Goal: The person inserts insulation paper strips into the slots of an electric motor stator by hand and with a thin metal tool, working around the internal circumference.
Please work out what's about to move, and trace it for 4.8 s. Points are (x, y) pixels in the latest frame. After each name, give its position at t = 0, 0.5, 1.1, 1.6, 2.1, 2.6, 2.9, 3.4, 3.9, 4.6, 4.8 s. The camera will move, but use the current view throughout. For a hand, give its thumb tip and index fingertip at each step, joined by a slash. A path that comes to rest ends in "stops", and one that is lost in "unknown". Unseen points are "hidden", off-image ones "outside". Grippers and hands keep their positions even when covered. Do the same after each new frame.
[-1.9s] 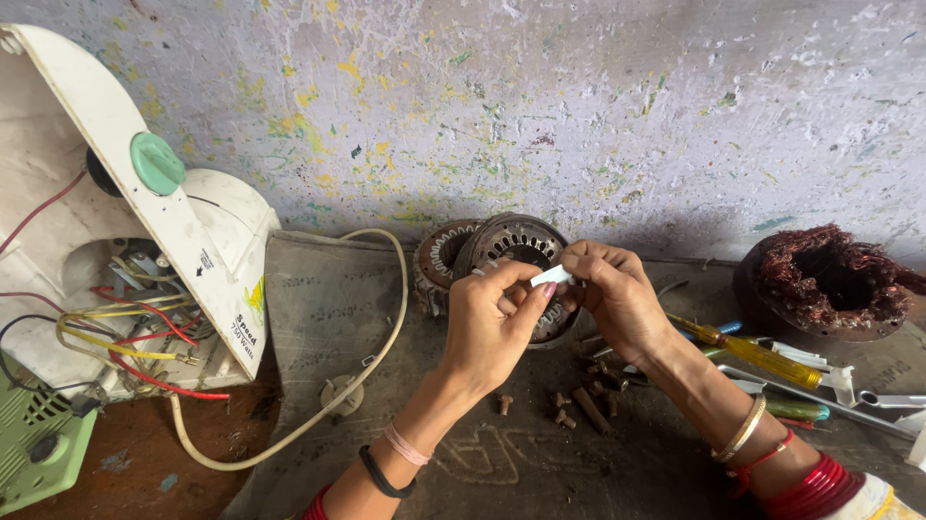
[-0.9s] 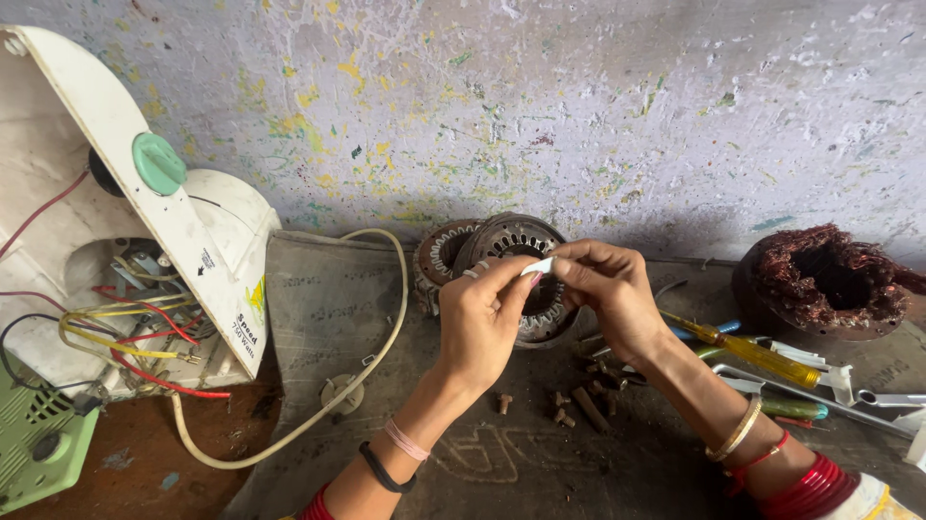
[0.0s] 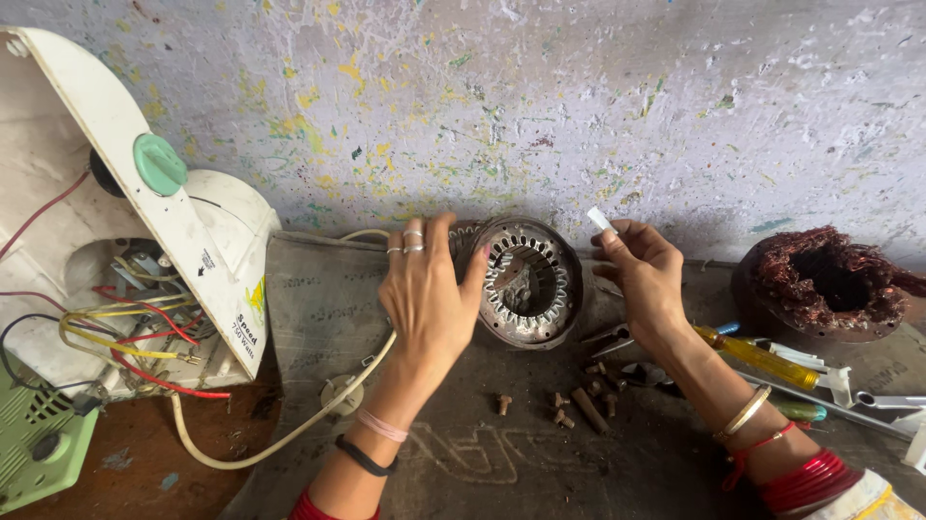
dark metal motor stator with partly lined slots: (521, 282) (521, 280) (530, 283) (572, 296) (573, 295) (576, 290) (551, 292) (513, 298) (506, 296) stops
small white insulation paper strip: (599, 220) (581, 233) (595, 224) (632, 216) (634, 217) (644, 217) (617, 228) (570, 242) (593, 235) (577, 243) (591, 235)
left hand: (484, 249)/(448, 222) (510, 287)/(448, 287) (520, 286)/(471, 273) (574, 318)/(518, 261) (561, 354)/(516, 289) (566, 329)/(528, 297) (530, 307)/(509, 298) (479, 272)/(457, 299) (507, 266)/(456, 226) (543, 329)/(492, 222) (542, 324)/(493, 225)
right hand: (608, 234)/(605, 231) (594, 242)/(586, 241) (609, 228)/(600, 230) (634, 225)/(621, 234) (638, 225)/(622, 230) (648, 228)/(631, 231) (622, 238)/(603, 241) (585, 253)/(587, 255) (600, 247)/(605, 244) (587, 259)/(588, 252) (595, 254)/(604, 227)

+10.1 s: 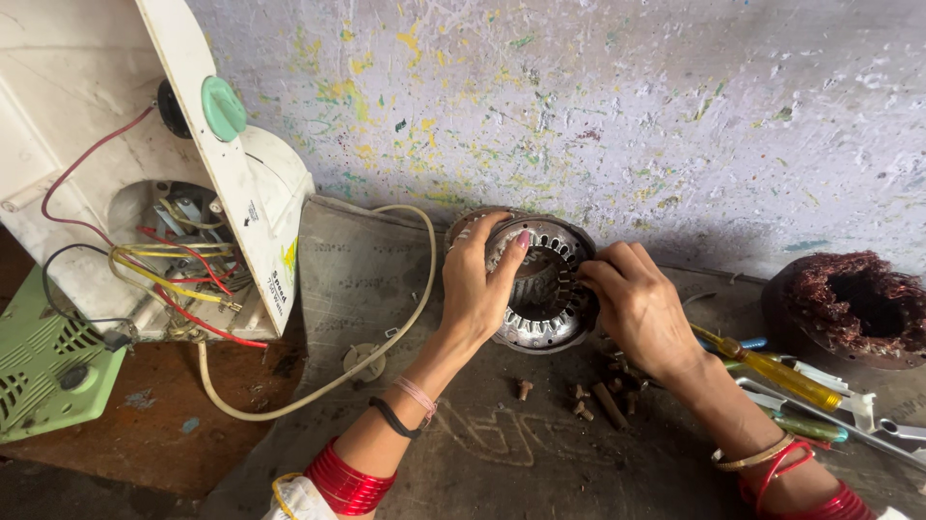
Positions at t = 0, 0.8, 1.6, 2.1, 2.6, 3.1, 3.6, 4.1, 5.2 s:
right hand: (592, 284)/(585, 266) (589, 299)/(582, 278) (591, 294)/(593, 275) (603, 287)/(604, 260) (609, 281)/(603, 261) (604, 282)/(597, 268) (594, 281)/(597, 263) (591, 284)/(591, 266) (588, 268)/(573, 265)

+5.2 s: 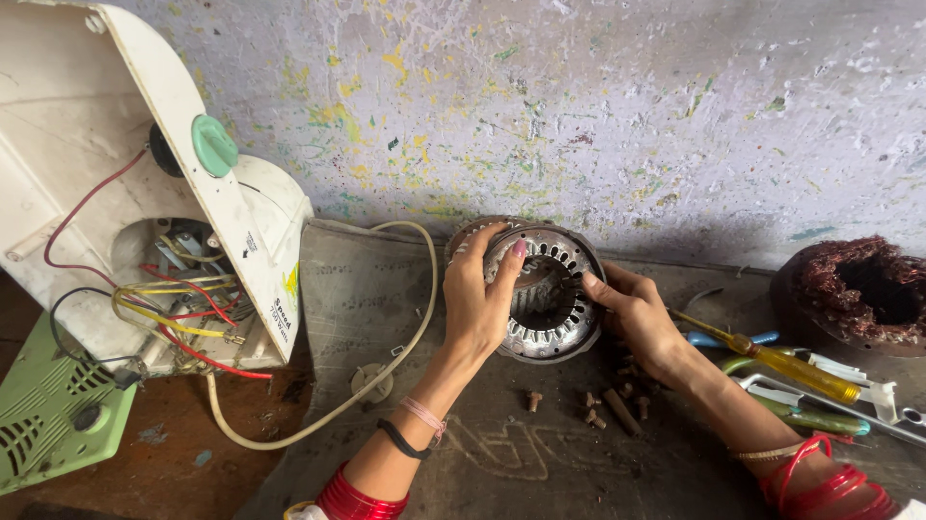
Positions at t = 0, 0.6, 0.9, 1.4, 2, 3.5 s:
right hand: (588, 274)/(574, 271) (591, 271)/(576, 271) (584, 274)/(578, 269) (590, 275)/(579, 266) (584, 281)/(581, 266) (721, 272)/(695, 262)

